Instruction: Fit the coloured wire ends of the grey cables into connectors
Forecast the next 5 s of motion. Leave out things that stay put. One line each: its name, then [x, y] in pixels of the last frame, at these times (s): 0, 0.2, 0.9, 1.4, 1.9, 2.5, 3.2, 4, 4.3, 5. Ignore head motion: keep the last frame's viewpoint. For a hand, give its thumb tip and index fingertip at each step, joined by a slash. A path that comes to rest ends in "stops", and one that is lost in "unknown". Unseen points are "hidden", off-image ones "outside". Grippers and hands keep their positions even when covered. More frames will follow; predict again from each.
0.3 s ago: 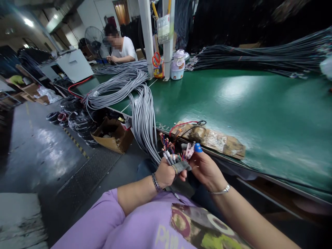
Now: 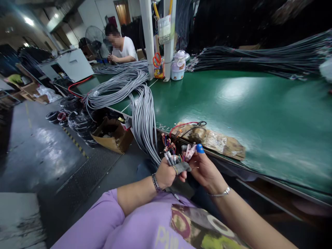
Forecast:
left hand: [189, 163]/[186, 169] [185, 163]/[183, 170] [184, 157]/[184, 165] [183, 160]/[183, 169] [182, 165]/[182, 172] [187, 169]/[187, 166] [187, 168]/[187, 165] [190, 183]/[188, 174] [187, 174]/[186, 168] [182, 173]/[177, 173]
right hand: [198, 144]/[185, 153] [200, 143]/[189, 150] [199, 143]/[180, 152] [203, 147]/[189, 154] [187, 162]/[189, 169] [196, 148]/[191, 157] [202, 145]/[188, 151] [184, 170]/[186, 171] [181, 177]/[181, 180] [176, 166]/[180, 170]

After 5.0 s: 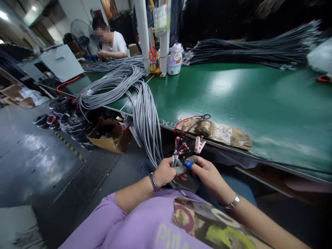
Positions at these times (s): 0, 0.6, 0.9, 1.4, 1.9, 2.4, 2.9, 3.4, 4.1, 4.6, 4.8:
bundle of grey cables: [147, 119] [145, 118] [144, 126] [142, 134] [146, 118] [149, 112] stops
left hand: [192, 169]/[185, 169] [181, 163]/[176, 168] [186, 180]/[179, 178] [187, 196]/[178, 190] [186, 166]/[179, 170] [187, 161]/[182, 166] [190, 162]/[181, 167] [197, 160]/[188, 162] [197, 160]/[192, 162] [202, 161]/[192, 165] [204, 160]/[192, 164]
right hand: [185, 162]/[189, 166] [187, 167]/[187, 170] [183, 178]/[188, 180] [182, 187]/[186, 188] [189, 167]/[189, 170] [191, 161]/[191, 164] [198, 158]/[200, 162] [205, 141]/[196, 150] [208, 136]/[192, 145] [205, 141]/[196, 150] [207, 140]/[194, 149]

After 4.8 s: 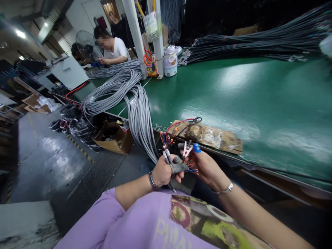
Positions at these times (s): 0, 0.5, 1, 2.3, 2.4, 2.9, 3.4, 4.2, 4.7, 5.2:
left hand: [189, 165]/[181, 168] [188, 164]/[180, 168] [186, 167]/[179, 170] [184, 165]/[178, 170] [185, 166]/[178, 171] [180, 164]/[177, 169] [184, 159]/[178, 164] [187, 168]/[180, 172] [186, 167]/[181, 172] [185, 166]/[180, 173]
right hand: [194, 144]/[184, 153] [192, 142]/[185, 151] [194, 143]/[184, 150] [184, 156]/[181, 160] [181, 161]/[181, 163] [188, 154]/[190, 159] [195, 144]/[186, 153] [184, 164]/[185, 166] [185, 162]/[184, 165] [181, 163]/[184, 167]

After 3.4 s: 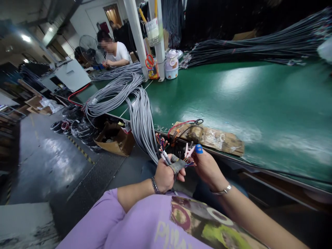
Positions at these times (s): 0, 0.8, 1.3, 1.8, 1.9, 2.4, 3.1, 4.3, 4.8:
left hand: [185, 160]/[180, 166] [189, 169]/[182, 174] [188, 168]/[182, 173] [187, 167]/[182, 175] [185, 166]/[181, 174] [189, 162]/[184, 168] [190, 166]/[185, 171] [186, 163]/[181, 170] [186, 161]/[181, 167]
right hand: [197, 145]/[187, 154] [186, 165]/[187, 167] [187, 163]/[185, 167] [183, 164]/[186, 168] [183, 164]/[186, 168] unknown

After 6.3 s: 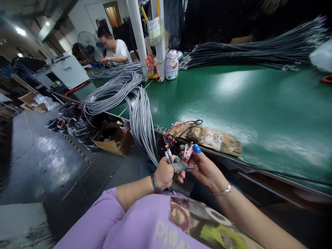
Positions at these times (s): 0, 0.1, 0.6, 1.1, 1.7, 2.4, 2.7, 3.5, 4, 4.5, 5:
left hand: [189, 161]/[182, 168] [189, 163]/[182, 169] [193, 177]/[185, 181] [186, 165]/[182, 171] [180, 166]/[177, 171] [176, 161]/[174, 166] [179, 164]/[176, 169] [184, 170]/[178, 176] [179, 164]/[175, 170] [185, 170]/[177, 176] [183, 164]/[179, 169]
right hand: [195, 144]/[184, 151] [197, 144]/[186, 151] [185, 169]/[185, 172] [187, 166]/[187, 169] [178, 163]/[182, 168] [178, 176]/[183, 177] [183, 165]/[184, 169] [179, 167]/[184, 171] [182, 167]/[185, 171] [179, 166]/[182, 169] [195, 149]/[187, 157]

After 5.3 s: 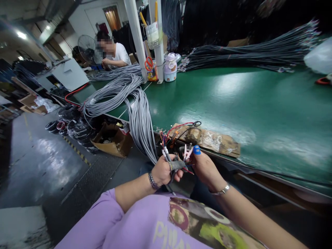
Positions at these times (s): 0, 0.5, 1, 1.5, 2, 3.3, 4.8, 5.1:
left hand: [186, 162]/[182, 166] [187, 164]/[183, 168] [187, 164]/[184, 170] [188, 163]/[184, 170] [183, 160]/[179, 166] [191, 178]/[185, 180] [182, 166]/[179, 171] [177, 164]/[175, 169]
right hand: [194, 145]/[185, 157] [196, 143]/[182, 151] [193, 145]/[182, 151] [195, 144]/[184, 152] [195, 147]/[182, 150] [182, 169]/[184, 172] [188, 168]/[189, 169] [187, 170]/[187, 168]

